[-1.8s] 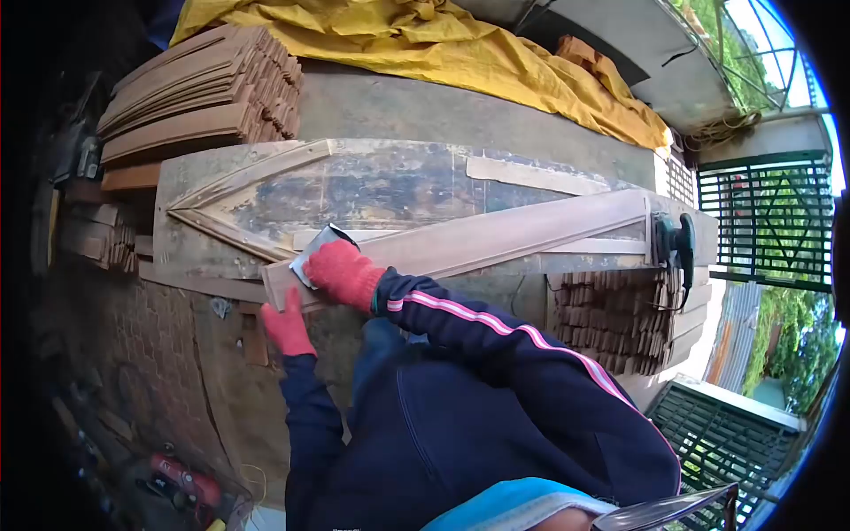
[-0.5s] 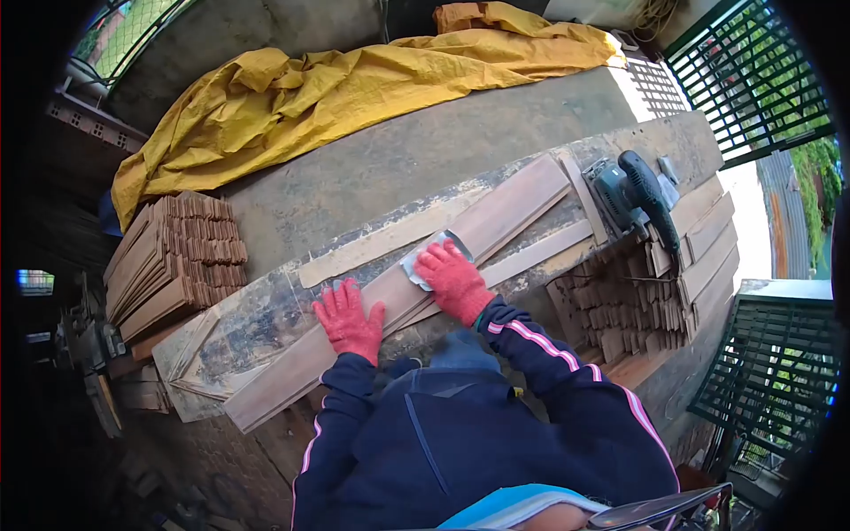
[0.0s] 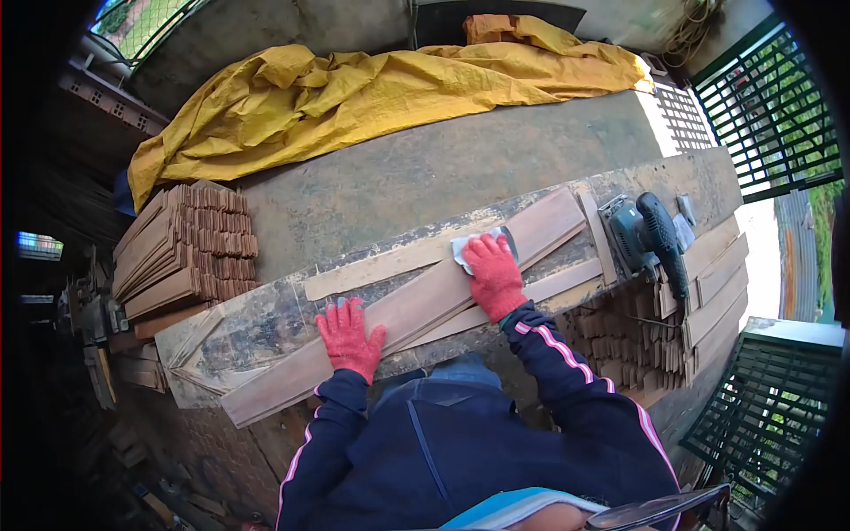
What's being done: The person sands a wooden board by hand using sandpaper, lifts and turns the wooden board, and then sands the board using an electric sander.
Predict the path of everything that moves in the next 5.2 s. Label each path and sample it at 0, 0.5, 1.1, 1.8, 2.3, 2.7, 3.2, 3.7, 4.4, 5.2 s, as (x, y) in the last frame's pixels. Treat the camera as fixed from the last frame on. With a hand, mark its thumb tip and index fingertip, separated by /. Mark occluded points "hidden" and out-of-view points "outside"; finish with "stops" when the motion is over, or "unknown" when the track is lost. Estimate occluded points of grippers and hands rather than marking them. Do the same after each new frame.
folded grey-blue sandpaper: (481, 244) (511, 238) (496, 248) (485, 242) (512, 227) (460, 257) (482, 258) (487, 271) (497, 273) (490, 279)
left hand: (382, 329)/(354, 300) (378, 335)/(355, 309) (377, 334)/(354, 307) (377, 334)/(353, 308) (377, 336)/(351, 309) (376, 336)/(351, 310) (370, 320)/(349, 304) (475, 280)/(463, 272) (476, 290)/(471, 294) (485, 296)/(477, 288)
right hand: (473, 270)/(468, 251) (497, 259)/(496, 239) (477, 267)/(476, 248) (478, 266)/(474, 247) (499, 243)/(498, 229) (462, 282)/(448, 264) (491, 234)/(480, 244) (495, 282)/(478, 258) (501, 270)/(487, 202) (489, 293)/(487, 284)

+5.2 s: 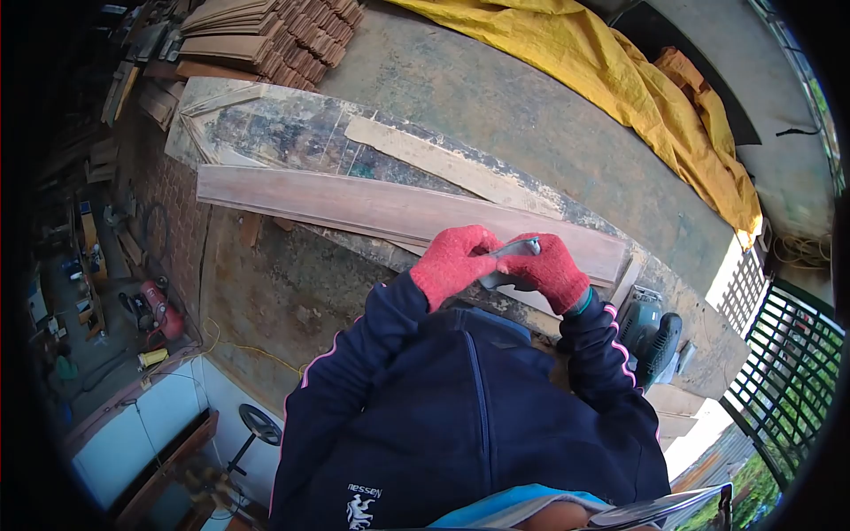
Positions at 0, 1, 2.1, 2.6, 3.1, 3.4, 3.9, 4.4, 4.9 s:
folded grey-blue sandpaper: (511, 255) (530, 222) (473, 205) (454, 202) (466, 207) (490, 209) (484, 209) stops
left hand: (494, 264)/(494, 251) (403, 184)/(387, 167) (401, 182)/(386, 162) (398, 182)/(384, 160) (395, 181)/(378, 158) (361, 172)/(336, 149) stops
right hand: (500, 265)/(504, 255) (527, 222)/(531, 212) (471, 202)/(475, 199) (453, 197)/(459, 195) (462, 202)/(466, 195) (486, 211)/(488, 200) (478, 212)/(482, 202) (478, 209)/(482, 201) (474, 206)/(480, 196)

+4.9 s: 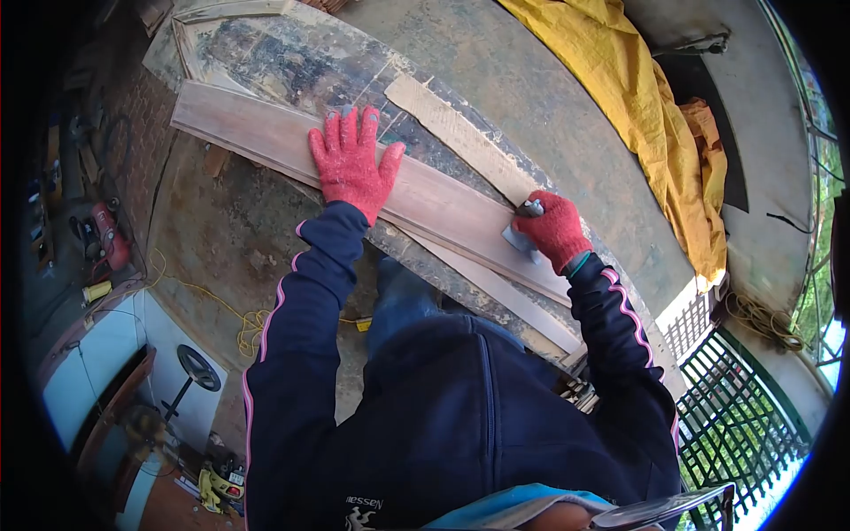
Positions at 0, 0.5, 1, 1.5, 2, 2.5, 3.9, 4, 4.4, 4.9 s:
folded grey-blue sandpaper: (523, 224) (524, 224) (572, 258) (573, 263) (567, 257) (585, 304) (567, 256) (573, 258) (574, 258) (537, 244)
right hand: (516, 224)/(523, 213) (518, 223)/(524, 216) (569, 254)/(574, 247) (572, 260)/(575, 248) (572, 254)/(574, 246) (592, 308)/(594, 293) (554, 261)/(563, 255) (554, 260)/(562, 255) (558, 257)/(571, 252) (517, 252)/(529, 241)

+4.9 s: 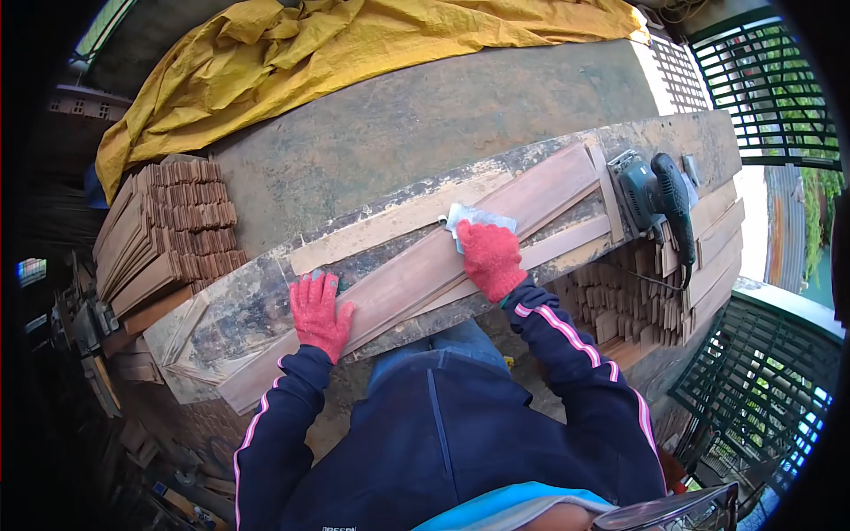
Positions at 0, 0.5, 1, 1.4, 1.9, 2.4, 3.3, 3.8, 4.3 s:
folded grey-blue sandpaper: (473, 220) (516, 183) (473, 219) (472, 223) (515, 189) (511, 187) (532, 168) (526, 170) (533, 179)
right hand: (469, 242)/(466, 226) (503, 206)/(501, 196) (467, 241)/(463, 225) (469, 245)/(463, 228) (511, 205)/(509, 197) (506, 206)/(508, 201) (528, 181)/(532, 180) (519, 190)/(519, 181) (529, 198)/(531, 187)

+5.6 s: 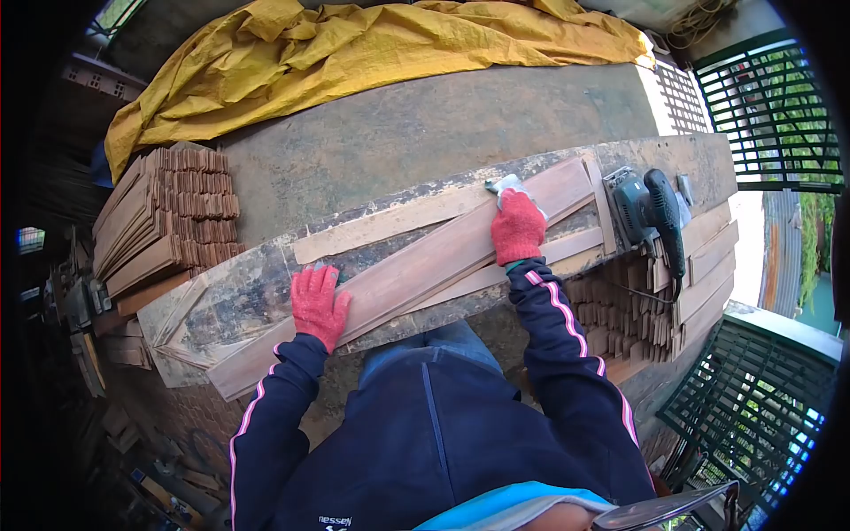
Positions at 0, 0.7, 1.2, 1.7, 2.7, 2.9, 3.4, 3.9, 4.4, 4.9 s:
folded grey-blue sandpaper: (510, 189) (507, 189) (512, 187) (490, 202) (483, 205) (369, 287) (407, 275) (513, 201) (582, 172) (544, 220)
right hand: (501, 203)/(504, 199) (505, 204)/(507, 200) (506, 199)/(510, 197) (482, 219)/(484, 211) (475, 223)/(477, 220) (371, 313)/(367, 306) (401, 292)/(402, 285) (502, 213)/(506, 214) (573, 183)/(576, 184) (554, 238)/(544, 235)

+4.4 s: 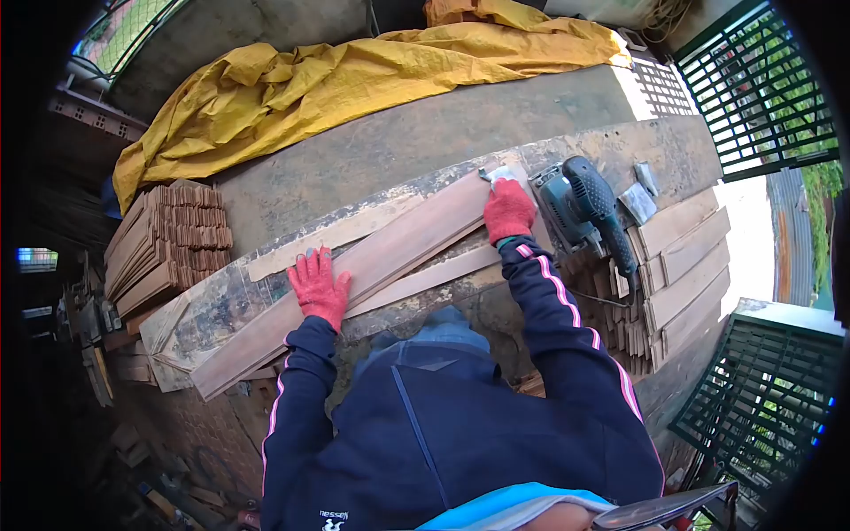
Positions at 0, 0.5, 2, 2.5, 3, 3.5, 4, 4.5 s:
folded grey-blue sandpaper: (502, 175) (455, 228) (462, 183) (437, 211) (486, 187) (496, 162) (496, 157) (477, 180)
left hand: (346, 275)/(323, 249) (344, 275)/(322, 251) (343, 277)/(326, 255) (345, 278)/(330, 252) (355, 302)/(350, 262) unknown
right hand: (492, 188)/(497, 189) (469, 245)/(456, 243) (456, 199)/(462, 196) (427, 224)/(432, 221) (470, 192)/(478, 196) (480, 165)/(487, 170) (480, 160)/(487, 166) (461, 183)/(467, 190)

